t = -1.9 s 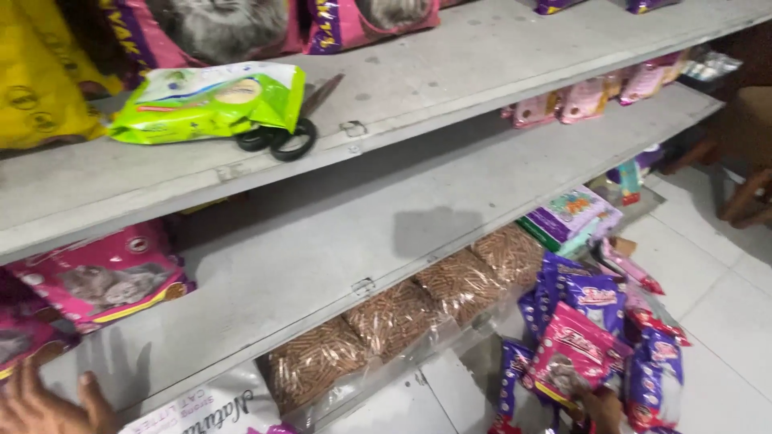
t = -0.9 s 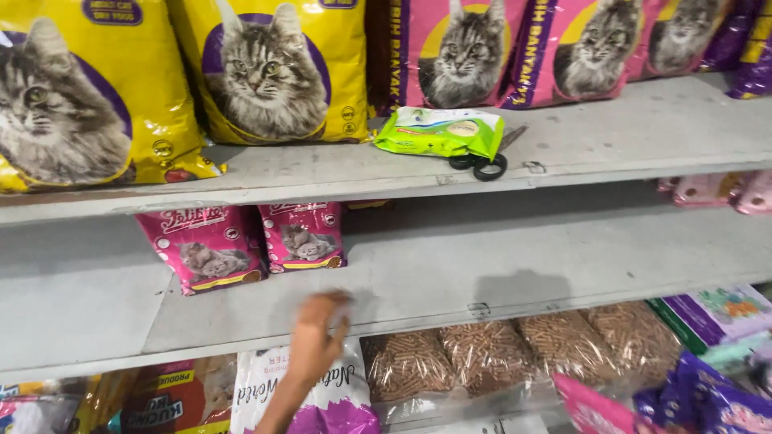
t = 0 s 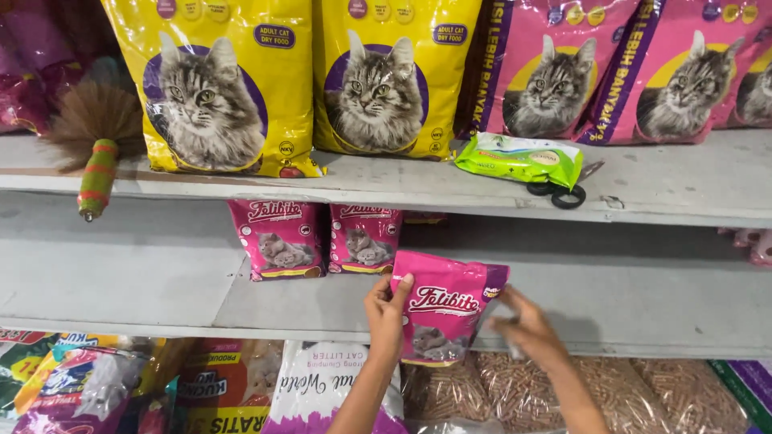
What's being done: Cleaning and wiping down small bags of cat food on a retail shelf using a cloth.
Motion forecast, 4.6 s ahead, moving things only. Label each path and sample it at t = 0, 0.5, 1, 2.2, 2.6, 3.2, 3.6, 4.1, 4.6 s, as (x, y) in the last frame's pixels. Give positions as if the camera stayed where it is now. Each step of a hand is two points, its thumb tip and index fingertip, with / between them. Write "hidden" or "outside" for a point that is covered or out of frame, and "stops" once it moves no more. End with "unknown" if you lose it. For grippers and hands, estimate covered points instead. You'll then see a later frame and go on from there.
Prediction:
pink Felibite cat food bag: (444, 309) (451, 297) (446, 289) (436, 303) (436, 303) (435, 303) (434, 305) (450, 306) (444, 314)
white wiping cloth: (511, 341) (494, 315) (492, 313) (509, 278) (500, 278) (472, 288) (447, 293) (433, 345) (440, 293)
left hand: (411, 276)/(404, 295) (441, 308)/(415, 262) (426, 304)/(414, 290) unknown
right hand: (485, 320)/(492, 283) (480, 289)/(478, 295) (478, 285)/(474, 293) (516, 279)/(511, 273) (505, 274)/(503, 266) (475, 289)/(475, 286) (453, 298)/(450, 292) (443, 387)/(425, 353) (447, 311)/(447, 290)

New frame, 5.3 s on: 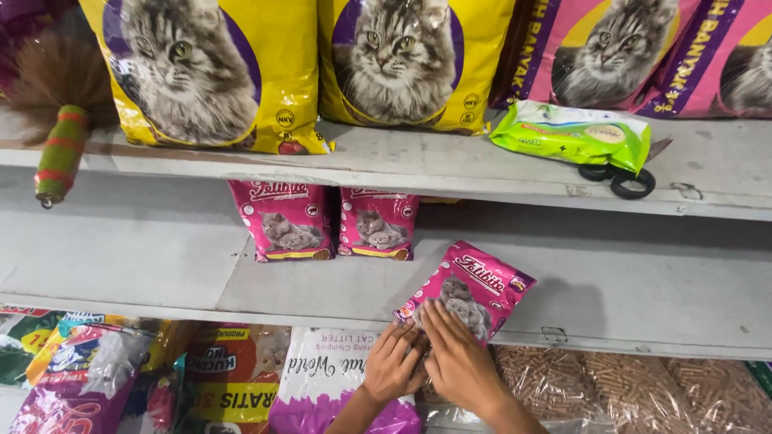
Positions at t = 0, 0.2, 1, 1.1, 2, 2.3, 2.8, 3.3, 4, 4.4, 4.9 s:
white wiping cloth: (422, 313) (424, 282) (401, 310) (405, 312) (426, 291) (431, 289) (424, 270) (461, 252) (442, 320) (499, 278) (465, 283)
left hand: (428, 359)/(425, 340) (427, 358)/(427, 339) (386, 316)/(383, 312) (390, 318)/(392, 315) (407, 312)/(396, 308) (409, 311)/(398, 311) (409, 311)/(397, 306) (408, 310)/(389, 316) (412, 311)/(395, 317) (410, 312)/(393, 311) (439, 338)/(446, 318)
right hand: (426, 349)/(423, 308) (422, 298)/(423, 273) (405, 351)/(394, 312) (417, 353)/(401, 315) (433, 310)/(422, 286) (437, 310)/(425, 286) (427, 276)/(423, 263) (458, 256)/(461, 246) (444, 360)/(441, 317) (493, 290)/(499, 271) (472, 296)/(460, 276)

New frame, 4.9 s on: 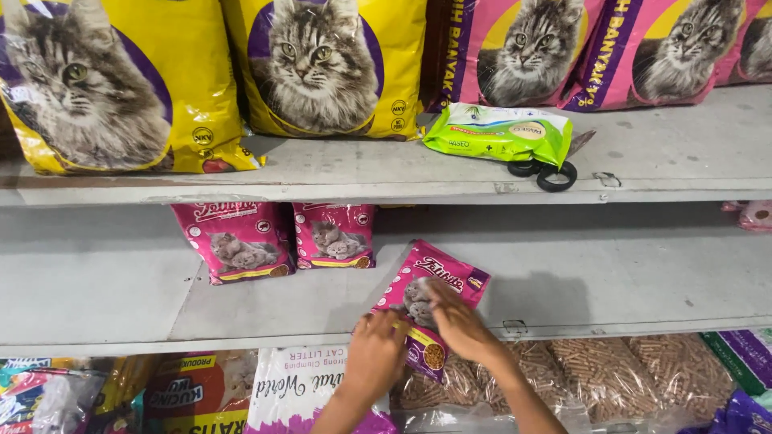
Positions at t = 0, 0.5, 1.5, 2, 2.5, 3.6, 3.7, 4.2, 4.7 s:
pink Felibite cat food bag: (428, 304) (421, 306) (420, 271) (434, 301) stops
white wiping cloth: (425, 287) (442, 262) (517, 305) (492, 295) (424, 314) (417, 342) (424, 321) (379, 323) (362, 303)
left hand: (405, 345)/(410, 324) (434, 393)/(414, 338) (406, 294)/(392, 293) (385, 322)/(392, 350) (400, 355)/(404, 357) (392, 364)/(397, 359) (384, 362)/(396, 358) (365, 343)/(370, 340) (348, 327)/(348, 301)
right hand: (431, 299)/(420, 280) (443, 272)/(442, 257) (527, 322)/(529, 302) (499, 311)/(501, 283) (431, 351)/(420, 314) (435, 383)/(417, 348) (441, 355)/(426, 320) (385, 363)/(376, 324) (362, 331)/(361, 300)

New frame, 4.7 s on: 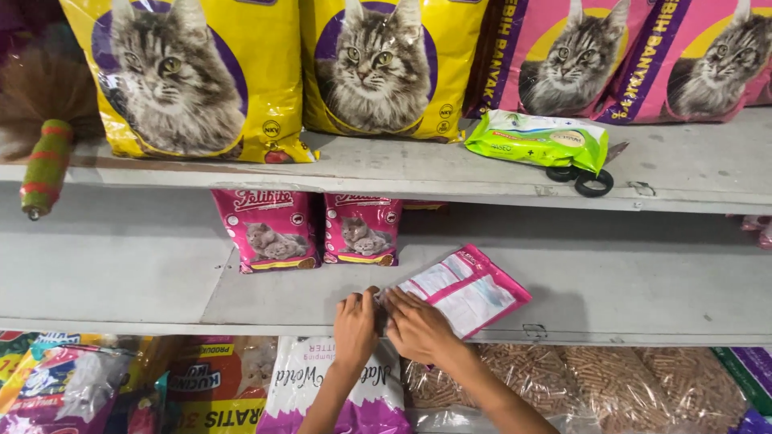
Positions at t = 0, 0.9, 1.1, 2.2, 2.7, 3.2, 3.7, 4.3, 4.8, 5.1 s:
pink Felibite cat food bag: (458, 298) (470, 300) (470, 302) (474, 299) (465, 302) (469, 301) (465, 301) (461, 298) (470, 297) (469, 297)
white wiping cloth: (386, 297) (450, 266) (472, 265) (472, 298) (517, 281) (504, 284) (498, 270) (512, 292) (447, 327) (470, 316)
left hand: (370, 320)/(372, 295) (403, 323)/(411, 315) (404, 323)/(412, 316) (460, 330)/(448, 289) (458, 329)/(449, 290) (459, 331)/(449, 290) (458, 330)/(445, 289) (464, 327)/(445, 290) (435, 303)/(443, 283) (446, 309)/(442, 285)
right hand: (385, 323)/(384, 294) (454, 282)/(447, 262) (479, 275)/(472, 262) (465, 331)/(470, 298) (510, 296)/(515, 276) (503, 304)/(503, 283) (504, 282)/(487, 276) (521, 312)/(511, 289) (452, 365)/(436, 342) (489, 342)/(467, 321)

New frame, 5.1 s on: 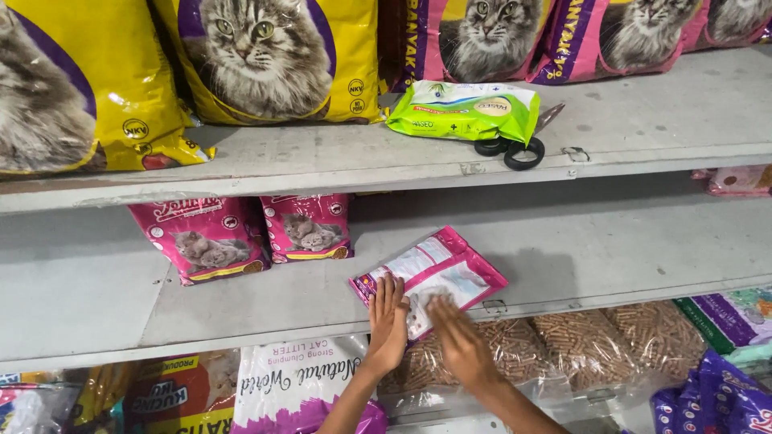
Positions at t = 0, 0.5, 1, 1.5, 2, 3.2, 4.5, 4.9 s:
pink Felibite cat food bag: (427, 283) (424, 286) (424, 283) (404, 268) (355, 258) (382, 266) (394, 256) (424, 218)
white wiping cloth: (431, 303) (492, 269) (497, 266) (459, 252) (394, 256) (449, 271) (430, 301) (455, 251)
left hand: (401, 301)/(399, 275) (413, 303)/(397, 276) (431, 312)/(399, 280) (407, 338)/(362, 282) (370, 298)/(344, 271) (379, 296)/(350, 269) (380, 304)/(350, 273) (352, 297)/(314, 260)
right hand: (452, 327)/(427, 309) (508, 277)/(493, 268) (484, 266)/(493, 271) (436, 226)/(443, 223) (388, 231)/(389, 228) (435, 256)/(442, 223) (406, 294)/(414, 271) (441, 234)/(448, 223)

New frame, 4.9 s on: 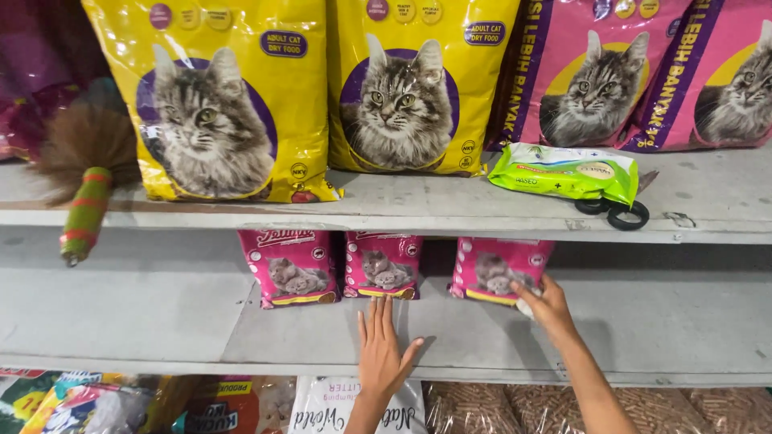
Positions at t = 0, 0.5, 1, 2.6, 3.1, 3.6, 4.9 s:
pink Felibite cat food bag: (498, 268) (448, 253) (446, 252) (453, 249) stops
white wiping cloth: (526, 305) (476, 258) (471, 257) hidden hidden hidden hidden
right hand: (512, 286)/(518, 275) (471, 246)/(470, 243) (463, 242)/(474, 232) outside unknown

